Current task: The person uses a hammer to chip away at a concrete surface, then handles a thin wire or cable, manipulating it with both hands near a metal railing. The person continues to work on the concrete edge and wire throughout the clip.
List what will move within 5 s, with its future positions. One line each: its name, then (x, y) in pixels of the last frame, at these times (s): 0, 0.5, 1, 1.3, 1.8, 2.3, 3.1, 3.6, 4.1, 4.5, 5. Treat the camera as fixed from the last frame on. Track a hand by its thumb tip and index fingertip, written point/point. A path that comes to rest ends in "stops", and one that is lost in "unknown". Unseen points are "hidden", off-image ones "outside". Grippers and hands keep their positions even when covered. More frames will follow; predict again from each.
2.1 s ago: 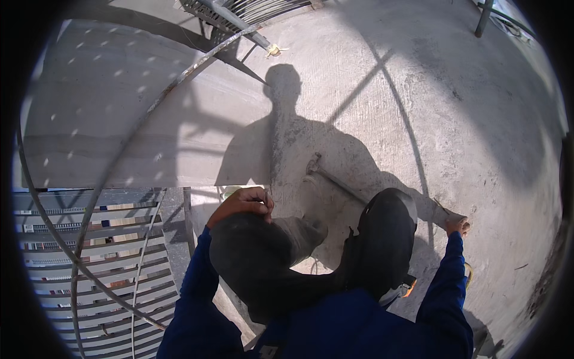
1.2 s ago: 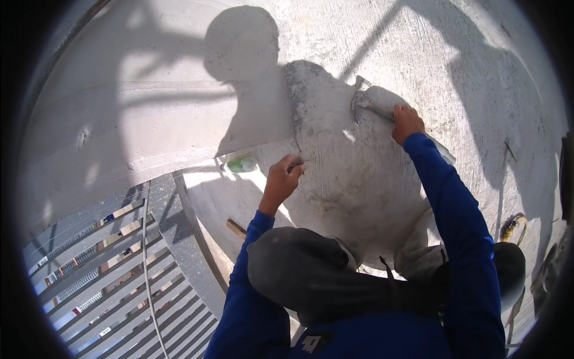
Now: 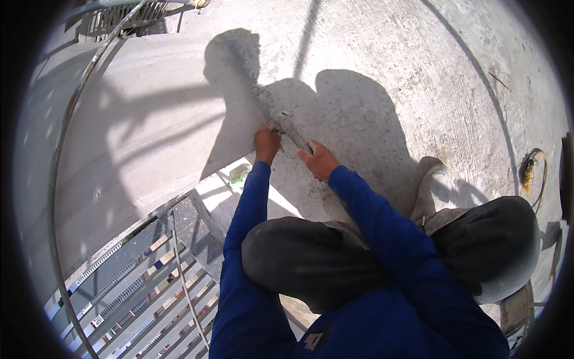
short dark nail: (275, 130) (274, 137) (273, 139) (274, 138) (277, 140) (275, 140) (274, 141) (276, 140) (276, 139) (278, 138) (279, 149)
left hand: (276, 134)/(278, 131) (274, 138)/(275, 134) (274, 140)/(275, 135) (274, 139)/(275, 137) (275, 142)/(276, 135) (276, 142)/(278, 137) (273, 141)/(274, 135) (275, 139)/(274, 135) (276, 140)/(275, 136) (277, 139)/(278, 135) (276, 152)/(278, 147)
right hand: (299, 152)/(309, 146) (298, 156)/(309, 152) (289, 153)/(298, 150) (290, 152)/(300, 146) (299, 158)/(308, 156) (296, 158)/(307, 156) (297, 153)/(308, 153) (295, 160)/(305, 160) (294, 160)/(303, 156) (296, 157)/(306, 156) (301, 149)/(314, 143)

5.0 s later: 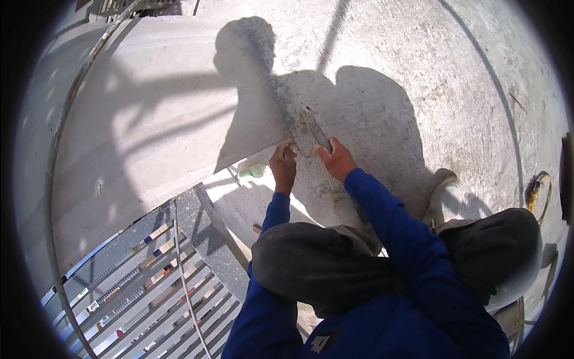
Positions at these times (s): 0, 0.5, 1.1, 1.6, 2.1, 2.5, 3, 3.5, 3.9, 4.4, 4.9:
metal claw hammer: (320, 136) (324, 156) (330, 145) (334, 143) (327, 147) (352, 116) (367, 115) stops
left hand: (289, 149)/(291, 144) (283, 146)/(284, 144) (281, 145)/(282, 141) (296, 146)/(295, 142) (286, 150)/(287, 146) (295, 166)/(295, 168) (293, 141)/(292, 142) stops
right hand: (317, 148)/(329, 142) (325, 168)/(335, 158) (329, 157)/(340, 150) (333, 153)/(343, 150) (327, 157)/(338, 152) (357, 134)/(364, 122) (307, 143)/(308, 139) (304, 136)/(301, 133) (303, 138)/(302, 135) (301, 136)/(301, 130) (303, 133)/(301, 129)

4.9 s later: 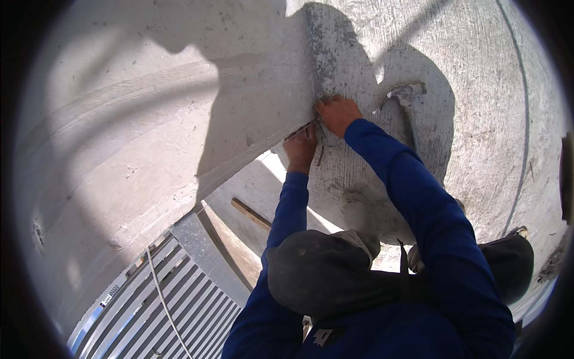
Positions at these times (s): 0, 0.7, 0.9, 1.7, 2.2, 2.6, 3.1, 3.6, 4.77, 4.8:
metal claw hammer: (408, 119) (408, 119) (408, 119) (408, 106) (408, 115) (414, 134) stops
left hand: (311, 123)/(307, 121) (310, 124)/(308, 122) (309, 121)/(306, 119) (328, 167)/(325, 163) (341, 205)/(342, 206) (336, 234)/(340, 214) (408, 220)/(411, 185) (414, 239)/(431, 205) (307, 191)/(302, 171) (300, 184)/(296, 170)
right hand: (326, 114)/(324, 109) (324, 116)/(324, 109) (327, 119)/(330, 112) (405, 103)/(414, 92) (404, 107)/(412, 98) (424, 30)/(423, 25) (486, 16)/(490, 20) (510, 28)/(514, 30) (463, 66)/(466, 68) (453, 78)/(457, 78)

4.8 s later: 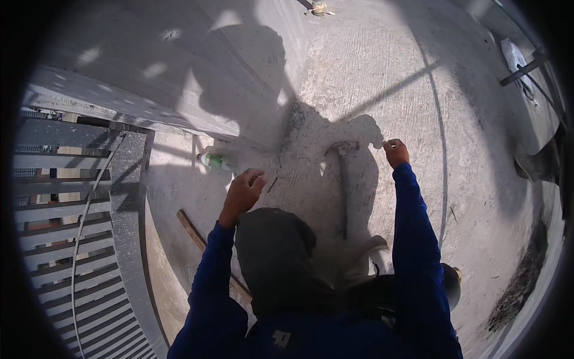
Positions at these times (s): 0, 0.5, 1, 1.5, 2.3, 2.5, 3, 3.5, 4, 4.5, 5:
metal claw hammer: (343, 180) (346, 177) (353, 170) (353, 164) (365, 147) (427, 104) (458, 182) (463, 139) (455, 56) (414, 62) (383, 73)
long dark nail: (272, 184) (272, 184) (272, 184) (275, 185) (294, 199) hidden hidden hidden hidden hidden (324, 28)
left hand: (263, 178)/(261, 173) (265, 200)/(265, 200) (225, 174)/(224, 176) (270, 195)/(266, 187) (278, 214)/(283, 211) (315, 180)/(319, 178) (403, 120)/(397, 122) (361, 84)/(360, 88) (332, 90)/(333, 94) (328, 89)/(327, 93) (320, 35)/(318, 42)
right hand: (382, 143)/(386, 145) (345, 181)/(356, 173) (355, 181)/(364, 174) (353, 169)/(359, 167) (355, 136)/(356, 140) (417, 85)/(415, 88) (450, 176)/(451, 179) (464, 155)/(463, 152) (470, 74)/(468, 66) (412, 79)/(418, 82) (376, 73)/(385, 72)

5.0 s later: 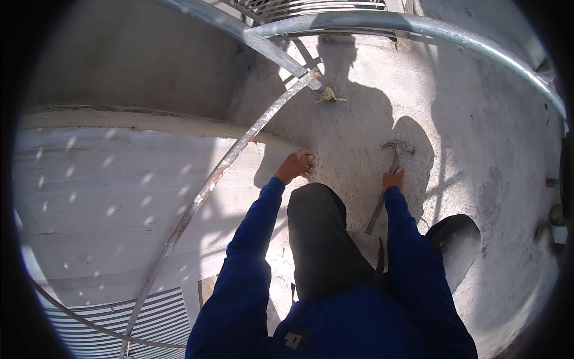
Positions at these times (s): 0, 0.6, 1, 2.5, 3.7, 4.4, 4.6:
metal claw hammer: (390, 178) (363, 157) (347, 168) (330, 152) (328, 159) (326, 160) (336, 145)
long dark nail: (310, 158) (307, 141) hidden hidden hidden hidden hidden
left hand: (312, 157)/(314, 158) (307, 145)/(308, 145) (309, 151)/(311, 152) (314, 150)/(310, 150) (311, 149)/(306, 148) (309, 150)/(306, 150) (309, 153)/(306, 152)
right hand: (385, 173)/(400, 166) (356, 152)/(356, 154) (343, 168)/(346, 174) (326, 151)/(327, 157) (327, 158)/(332, 162) (327, 158)/(331, 164) (332, 149)/(333, 158)

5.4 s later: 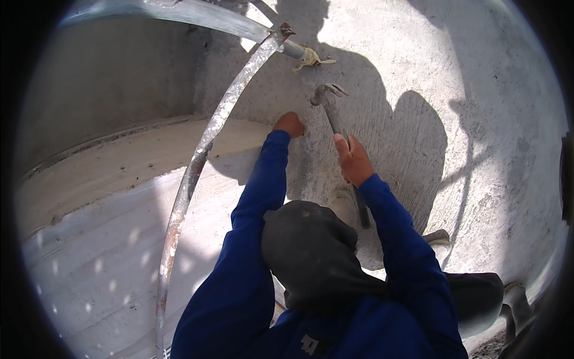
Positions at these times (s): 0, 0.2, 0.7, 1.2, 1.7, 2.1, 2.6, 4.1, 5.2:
metal claw hammer: (337, 131) (347, 122) (342, 144) (339, 143) (340, 142) (341, 139) (338, 134) (338, 132) (342, 131)
left hand: (300, 125)/(295, 124) (310, 117)/(308, 112) (319, 139)/(326, 138) (311, 130)/(315, 124) (313, 129)/(315, 125) (314, 128)/(318, 124) (311, 132)/(314, 126) stops
right hand: (336, 137)/(342, 150) (344, 131)/(351, 141) (347, 158)/(353, 171) (344, 158)/(350, 172) (342, 160)/(348, 171) (342, 159)/(348, 168) (345, 150)/(347, 163) (341, 146)/(346, 163) (345, 144)/(354, 160)

